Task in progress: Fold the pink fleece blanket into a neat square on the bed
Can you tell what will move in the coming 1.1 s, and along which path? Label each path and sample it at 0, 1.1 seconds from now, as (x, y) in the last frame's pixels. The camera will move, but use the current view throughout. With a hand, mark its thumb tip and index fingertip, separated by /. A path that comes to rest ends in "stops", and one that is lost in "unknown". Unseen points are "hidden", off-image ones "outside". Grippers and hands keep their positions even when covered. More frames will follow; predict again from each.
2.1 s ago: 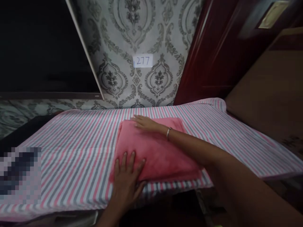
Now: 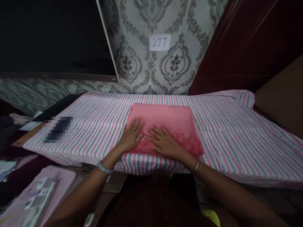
left hand: (142, 133)/(144, 123) (133, 120)/(132, 119)
right hand: (149, 149)/(143, 137) (194, 127)/(191, 124)

